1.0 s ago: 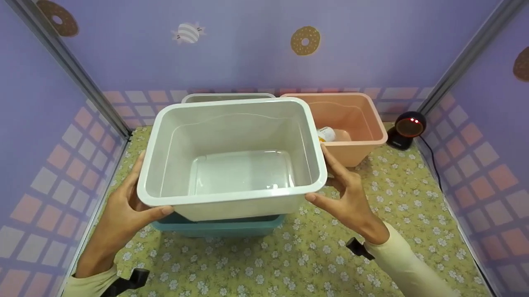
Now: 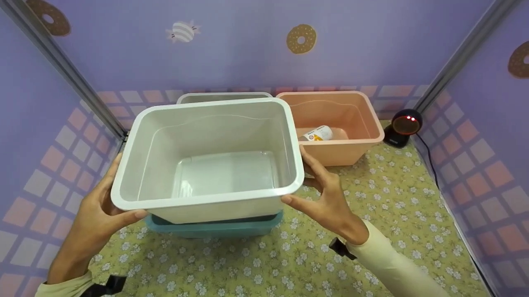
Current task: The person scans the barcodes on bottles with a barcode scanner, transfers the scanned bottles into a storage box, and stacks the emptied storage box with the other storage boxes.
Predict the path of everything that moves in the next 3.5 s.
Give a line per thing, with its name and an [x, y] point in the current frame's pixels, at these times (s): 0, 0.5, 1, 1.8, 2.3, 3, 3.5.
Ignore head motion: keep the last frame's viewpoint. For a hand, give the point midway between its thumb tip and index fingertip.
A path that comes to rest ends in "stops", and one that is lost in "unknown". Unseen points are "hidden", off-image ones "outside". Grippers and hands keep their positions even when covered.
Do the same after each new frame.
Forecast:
empty white plastic storage box: [209, 158] [203, 162] [204, 169] [205, 172] [208, 176] [211, 179] [213, 184]
left hand: [132, 178] [126, 182] [133, 188] [136, 192] [142, 194] [148, 196] [152, 199]
right hand: [288, 168] [280, 173] [277, 179] [273, 186] [271, 189] [272, 193] [272, 196]

